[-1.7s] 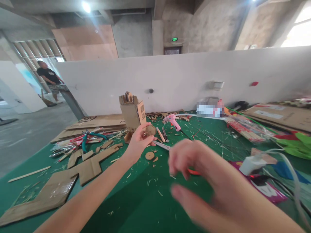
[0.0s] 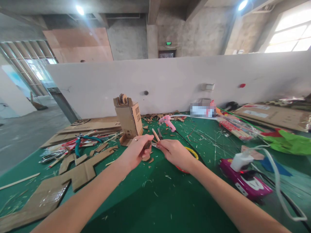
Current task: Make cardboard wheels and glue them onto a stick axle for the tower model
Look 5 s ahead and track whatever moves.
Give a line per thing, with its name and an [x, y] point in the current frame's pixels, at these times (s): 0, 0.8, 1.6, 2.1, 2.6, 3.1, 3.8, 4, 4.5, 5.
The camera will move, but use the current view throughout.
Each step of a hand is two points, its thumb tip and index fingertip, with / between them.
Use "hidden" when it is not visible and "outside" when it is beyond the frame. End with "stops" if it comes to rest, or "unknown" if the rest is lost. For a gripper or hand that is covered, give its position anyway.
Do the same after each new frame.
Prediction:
scissors with red and yellow handles: [182, 157] [182, 157] [182, 157] [167, 151] [167, 150] [175, 135] [163, 114] [148, 134] [103, 152] [73, 164]
round cardboard wheel: [147, 145] [138, 140] hidden hidden hidden hidden hidden hidden [140, 153] [140, 153]
left hand: [154, 137]/[149, 144] [145, 143]/[139, 145] [131, 127]/[128, 130] [146, 158]/[143, 156] [142, 161]/[140, 156] [141, 158]/[140, 157] [159, 156]/[148, 128] [155, 146]/[150, 137] unknown
right hand: [158, 146]/[158, 151] [158, 153]/[164, 163] [171, 142]/[172, 149] [166, 157]/[169, 152] [169, 153]/[169, 151] [177, 139]/[176, 136] [166, 121]/[162, 123] [148, 134]/[139, 134] [155, 164]/[148, 156] [154, 160]/[152, 157]

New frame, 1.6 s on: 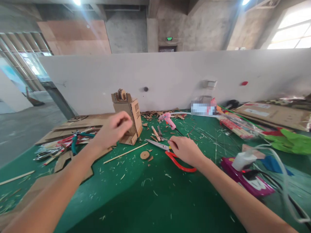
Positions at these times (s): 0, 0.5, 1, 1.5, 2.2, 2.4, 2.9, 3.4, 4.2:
scissors with red and yellow handles: [170, 151] [166, 150] [167, 149] [176, 133] [165, 111] [148, 132] [99, 150] [67, 162] [73, 163]
round cardboard wheel: [144, 155] [144, 155] [144, 155] [144, 155] [144, 155] [144, 155] [144, 155] [150, 156] [150, 152]
left hand: [129, 124]/[126, 128] [145, 156]/[141, 154] [140, 159]/[138, 155] [139, 157]/[138, 155] [159, 155]/[147, 126] [154, 144]/[150, 136] unknown
right hand: [171, 141]/[172, 147] [165, 155]/[168, 150] [168, 151]/[169, 150] [177, 137]/[176, 134] [167, 118]/[162, 121] [147, 132]/[138, 132] [154, 163]/[147, 154] [153, 159]/[151, 155] [154, 154]/[150, 155]

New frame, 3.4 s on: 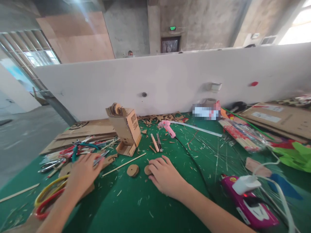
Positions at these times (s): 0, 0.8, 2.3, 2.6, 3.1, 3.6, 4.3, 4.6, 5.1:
round cardboard wheel: [148, 170] [148, 166] [156, 160] [152, 161] [143, 168] stops
thin wooden stick: [124, 164] [124, 164] [132, 172] [134, 172] [133, 176] [135, 175] [127, 179] [126, 179] [126, 181]
left hand: [103, 159]/[101, 157] [123, 165]/[123, 168] [135, 182]/[135, 169] [140, 178]/[137, 166] [140, 182]/[139, 171] [142, 176]/[141, 167] [137, 178]/[139, 165] stops
right hand: [150, 176]/[148, 171] [151, 171]/[148, 170] [156, 165]/[153, 159] [152, 163]/[151, 158] [147, 175]/[142, 174] [145, 175]/[141, 171] [144, 177]/[138, 170] [144, 177]/[139, 170] [142, 179]/[136, 173]

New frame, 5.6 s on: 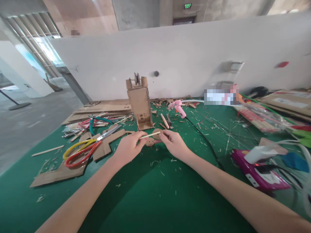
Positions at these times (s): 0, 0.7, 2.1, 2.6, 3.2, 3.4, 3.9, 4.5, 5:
round cardboard wheel: [157, 134] [160, 130] [158, 137] [150, 147] [161, 139] [156, 144] [157, 143] [158, 147] [157, 141]
thin wooden stick: [144, 137] [147, 137] [147, 141] [146, 147] [148, 139] [150, 143] [154, 143] [164, 145] [163, 139]
left hand: [148, 138]/[149, 136] [147, 138]/[143, 147] [147, 141]/[147, 149] [149, 147]/[147, 157] [140, 138]/[137, 147] [146, 142]/[145, 150] [148, 143]/[150, 143] [151, 148]/[153, 151] [148, 143]/[150, 143]
right hand: [159, 134]/[156, 138] [162, 133]/[158, 132] [162, 137]/[156, 137] [154, 149]/[148, 150] [167, 139]/[164, 141] [163, 144]/[162, 146] [164, 142]/[161, 145] [162, 148]/[162, 151] [162, 140]/[160, 142]

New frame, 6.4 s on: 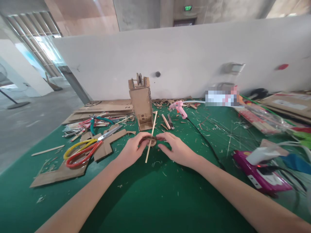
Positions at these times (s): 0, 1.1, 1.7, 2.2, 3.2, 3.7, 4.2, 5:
round cardboard wheel: [151, 138] [154, 140] [154, 141] [157, 145] [157, 145] [156, 150] [154, 161] [153, 156]
thin wooden stick: [151, 137] [154, 141] [154, 139] [155, 132] [153, 127] [143, 126] [149, 134] [147, 136]
left hand: [148, 140]/[151, 136] [152, 144]/[156, 138] [150, 144]/[156, 140] [156, 149]/[162, 145] [155, 148]/[160, 142] [148, 135]/[150, 135] [155, 139]/[155, 144] [151, 136]/[151, 141]
right hand: [160, 146]/[155, 138] [155, 169]/[152, 134] [156, 172]/[152, 136] [157, 159]/[154, 142] [160, 151]/[155, 140] [160, 154]/[153, 150] [156, 165]/[149, 165] [154, 160]/[147, 153]

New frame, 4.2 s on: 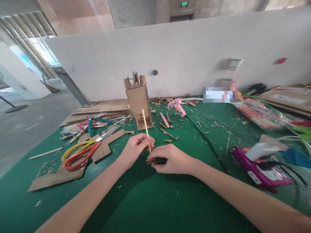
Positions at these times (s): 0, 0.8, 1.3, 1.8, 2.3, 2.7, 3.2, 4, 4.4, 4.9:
round cardboard wheel: [153, 161] [152, 156] [153, 152] [158, 146] [150, 143] [162, 155] [161, 155] [148, 146] [156, 146] [154, 155]
thin wooden stick: [147, 133] [145, 135] [143, 134] [147, 125] [147, 118] [163, 131] [164, 131] [157, 141] stops
left hand: [153, 138]/[153, 144] [149, 135]/[150, 140] [150, 135]/[150, 139] [155, 153]/[154, 136] [149, 148]/[153, 141] [162, 159]/[167, 156] [163, 158]/[167, 157] [154, 145]/[156, 142] [154, 150]/[157, 147] [153, 160]/[155, 158]
right hand: [155, 165]/[148, 165] [153, 160]/[146, 153] [154, 155]/[150, 145] [159, 149]/[159, 142] [162, 143]/[157, 132] [160, 138]/[158, 130] [160, 137]/[160, 135] [162, 141]/[161, 133] [159, 149]/[155, 147] [160, 156]/[156, 157]

